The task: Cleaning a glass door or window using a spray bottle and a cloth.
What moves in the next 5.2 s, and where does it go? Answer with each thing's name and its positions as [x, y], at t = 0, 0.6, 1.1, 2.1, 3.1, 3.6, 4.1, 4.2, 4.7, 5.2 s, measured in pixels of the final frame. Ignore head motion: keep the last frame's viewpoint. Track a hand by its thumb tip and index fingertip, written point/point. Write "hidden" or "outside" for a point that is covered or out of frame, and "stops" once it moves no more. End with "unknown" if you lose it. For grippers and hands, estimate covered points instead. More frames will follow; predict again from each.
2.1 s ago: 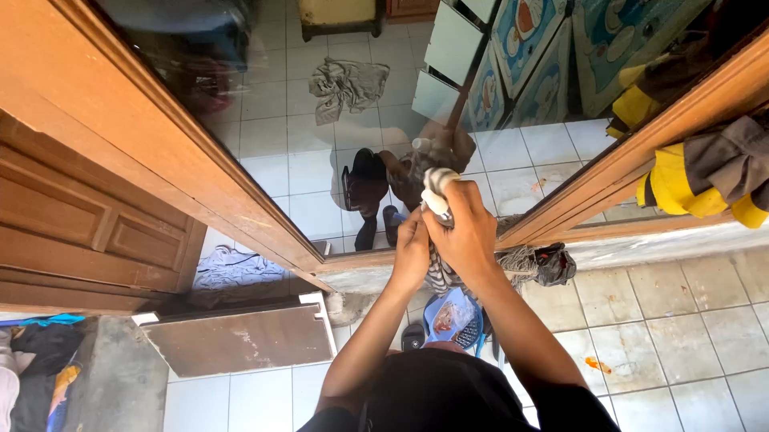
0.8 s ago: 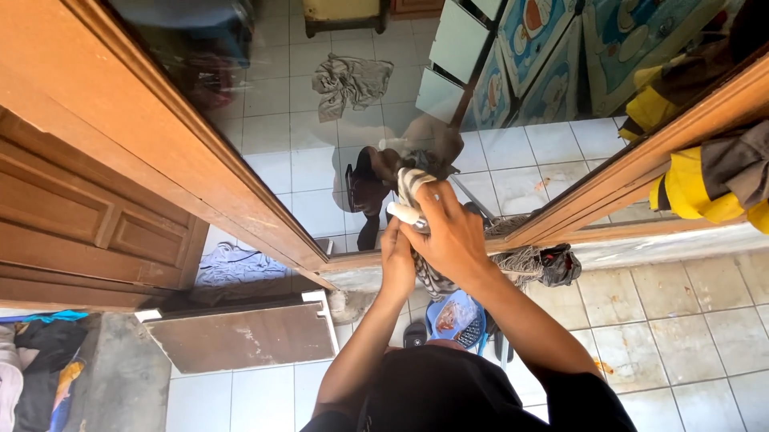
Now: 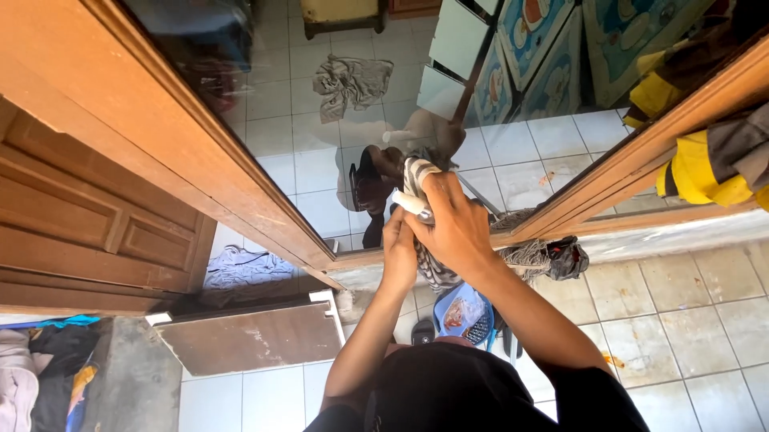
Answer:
small clear spray bottle with white nozzle: [419, 210] [420, 216] [421, 218] [422, 218] [420, 221] [444, 233] [472, 248] [474, 245] [489, 252] [486, 249]
white and grey striped cloth: [428, 248] [426, 247] [430, 249] [413, 197] [410, 199] [419, 246] [434, 273] [437, 270] [422, 212] [433, 208]
left hand: [413, 216]/[425, 200] [410, 224]/[413, 197] [412, 227]/[421, 205] [395, 222]/[403, 199] [390, 224]/[398, 199] [373, 223]/[404, 228] [425, 252]/[433, 249] [436, 261]/[445, 259] [419, 195]/[414, 183] [429, 178]/[427, 169]
right hand: [409, 211]/[423, 175] [408, 218]/[419, 178] [408, 220]/[421, 177] [400, 215]/[408, 188] [399, 218]/[404, 200] [420, 247]/[415, 217] [446, 260]/[445, 254] [448, 257]/[446, 247] [467, 254]/[467, 253] [465, 254]/[464, 252]

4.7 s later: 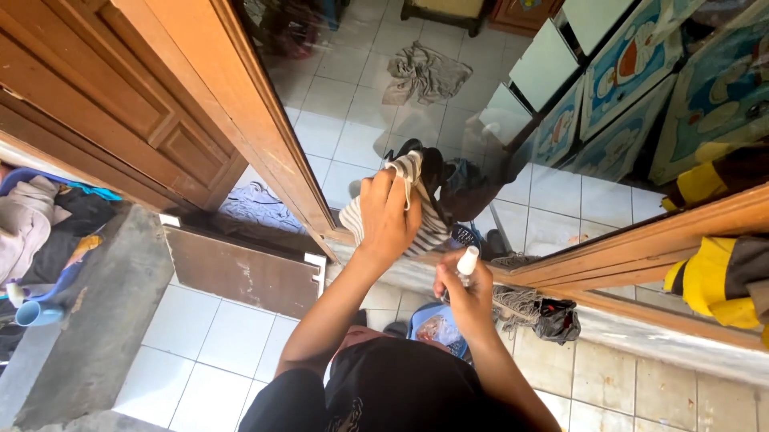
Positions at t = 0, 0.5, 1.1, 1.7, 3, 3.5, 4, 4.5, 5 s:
small clear spray bottle with white nozzle: [463, 272] [461, 269] [449, 267] [447, 266] [449, 273] [447, 288] [450, 313] [449, 318] [433, 314]
white and grey striped cloth: [408, 210] [419, 210] [415, 200] [412, 199] [332, 96] [390, 186] [451, 216] [454, 237] [426, 193]
left hand: [412, 193]/[410, 180] [426, 180]/[425, 171] [420, 188]/[418, 175] [421, 192]/[421, 179] [380, 105]/[344, 51] [437, 217]/[447, 167] [469, 240]/[488, 208] [464, 228]/[497, 224] [426, 190]/[415, 136]
right hand: [441, 267]/[442, 266] [440, 266]/[440, 264] [428, 266]/[430, 267] [426, 264]/[428, 268] [434, 271]/[432, 271] [428, 288]/[429, 293] [432, 312]/[433, 316] [429, 314]/[430, 318] [413, 310]/[414, 314]

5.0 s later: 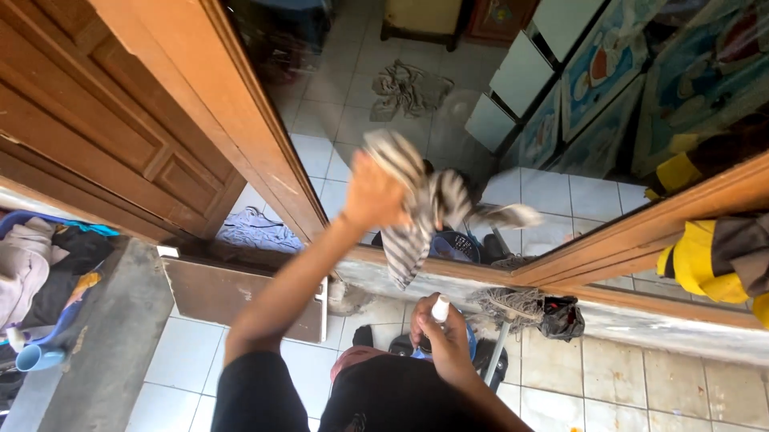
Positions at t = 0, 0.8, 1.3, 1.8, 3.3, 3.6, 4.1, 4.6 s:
small clear spray bottle with white nozzle: [439, 318] [444, 312] [441, 278] [405, 285] [355, 285] [361, 298] [354, 322] [319, 313]
white and grey striped cloth: [421, 202] [412, 138] [428, 323] [423, 314] [543, 125] [481, 180] [407, 187] [332, 210]
left hand: [421, 199]/[406, 149] [423, 174]/[427, 141] [418, 305]/[425, 256] [401, 268]/[419, 268] [355, 276]/[364, 277] [360, 286]/[370, 289] [350, 313]/[360, 313] [319, 301]/[326, 303]
right hand: [419, 316]/[420, 320] [451, 300]/[440, 297] [435, 294]/[447, 268] [402, 310]/[413, 274] [487, 190]/[486, 157] [480, 206]/[484, 184] [446, 202]/[411, 196] [375, 223]/[362, 213]

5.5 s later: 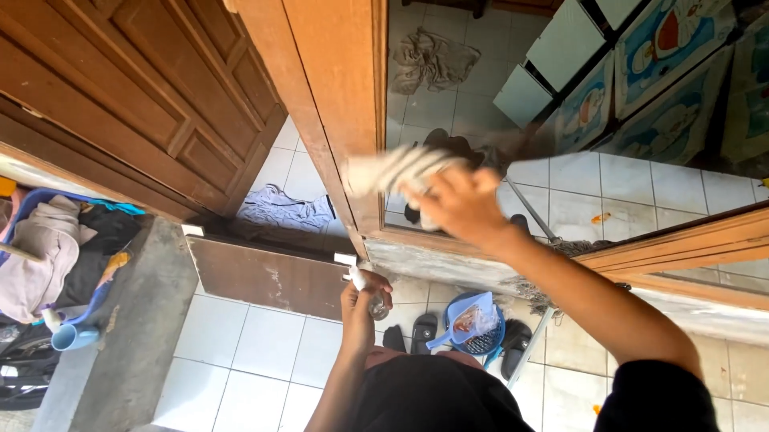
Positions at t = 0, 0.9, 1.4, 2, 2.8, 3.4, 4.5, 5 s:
small clear spray bottle with white nozzle: [371, 296] [364, 289] [382, 294] [403, 296] [434, 316] [451, 333] [409, 325] [388, 322]
white and grey striped cloth: [402, 172] [525, 243] [407, 237] [433, 248] [650, 179] outside [456, 169] outside
left hand: [373, 286]/[380, 287] [363, 279]/[371, 281] [384, 280]/[391, 285] [406, 283]/[413, 289] [437, 301]/[443, 307] [455, 317]/[460, 324] [415, 311]/[422, 315] [390, 307]/[399, 313]
right hand: [428, 195]/[402, 184] [506, 239]/[540, 241] [436, 232]/[433, 232] [465, 239]/[465, 237] [629, 159]/[694, 124] [670, 119]/[676, 106] [484, 190]/[442, 188] [478, 79]/[521, 122]

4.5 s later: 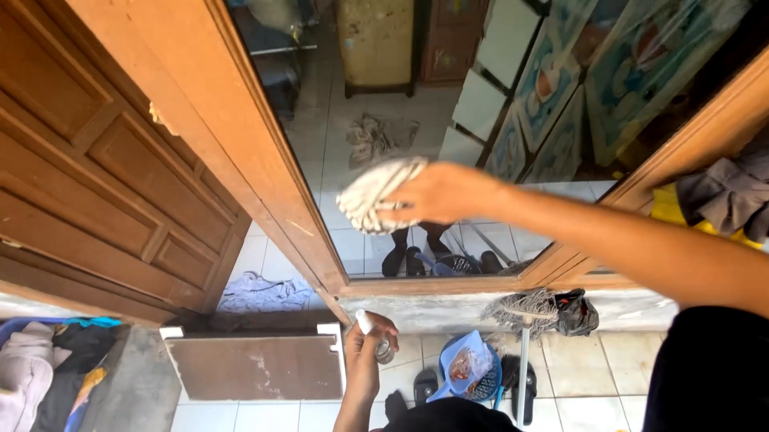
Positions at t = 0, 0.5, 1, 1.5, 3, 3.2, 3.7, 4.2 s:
small clear spray bottle with white nozzle: [377, 342] [358, 345] [345, 328] [357, 327] [404, 154] [407, 154] [405, 148] [408, 145]
white and grey striped cloth: [379, 193] [364, 64] [425, 88] [404, 92] [434, 70] [426, 68] [420, 64] [448, 55]
left hand: [380, 328]/[387, 331] [359, 330]/[368, 335] [345, 315]/[358, 321] [359, 311]/[370, 320] [435, 151]/[390, 89] [437, 143]/[392, 84] [434, 139]/[388, 83] [437, 139]/[392, 75]
right hand: [405, 206]/[371, 209] [364, 124]/[410, 149] [402, 156]/[407, 74] [401, 147]/[406, 79] [437, 78]/[409, 49] [448, 85]/[417, 46] [462, 68]/[423, 40] [466, 71]/[439, 42]

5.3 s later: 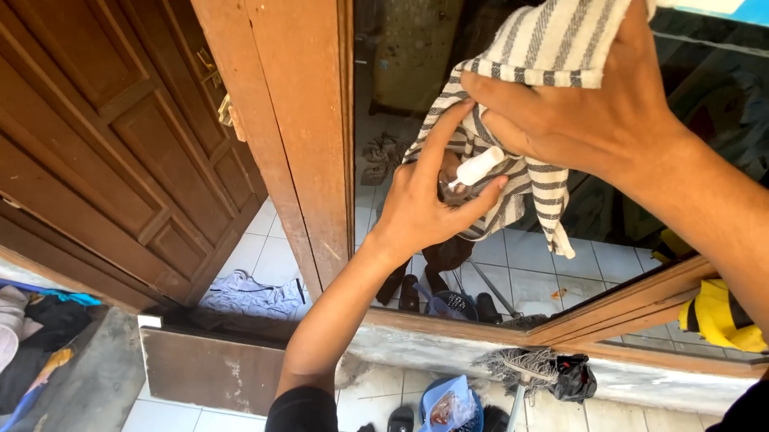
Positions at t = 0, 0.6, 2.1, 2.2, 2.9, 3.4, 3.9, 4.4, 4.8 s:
small clear spray bottle with white nozzle: [460, 181] [454, 181] [448, 199] [446, 199] [448, 175] [455, 165] [459, 161] [434, 168] [439, 178]
white and grey striped cloth: [523, 94] [521, 85] [520, 118] [516, 116] [503, 107] [511, 127] [517, 122] [505, 123] [496, 124]
left hand: [497, 185]/[461, 100] [491, 182]/[436, 91] [482, 195]/[441, 114] [481, 196]/[440, 114] [483, 180]/[435, 77] [475, 183]/[456, 76] [473, 178]/[459, 71] [463, 182]/[445, 99] [468, 184]/[435, 108]
right hand: [498, 106]/[492, 86] [484, 99]/[472, 79] [495, 134]/[483, 106] [497, 130]/[478, 94] [488, 116]/[469, 70] [505, 135]/[482, 75] [502, 135]/[494, 77] [501, 129]/[469, 79] [481, 130]/[464, 94]

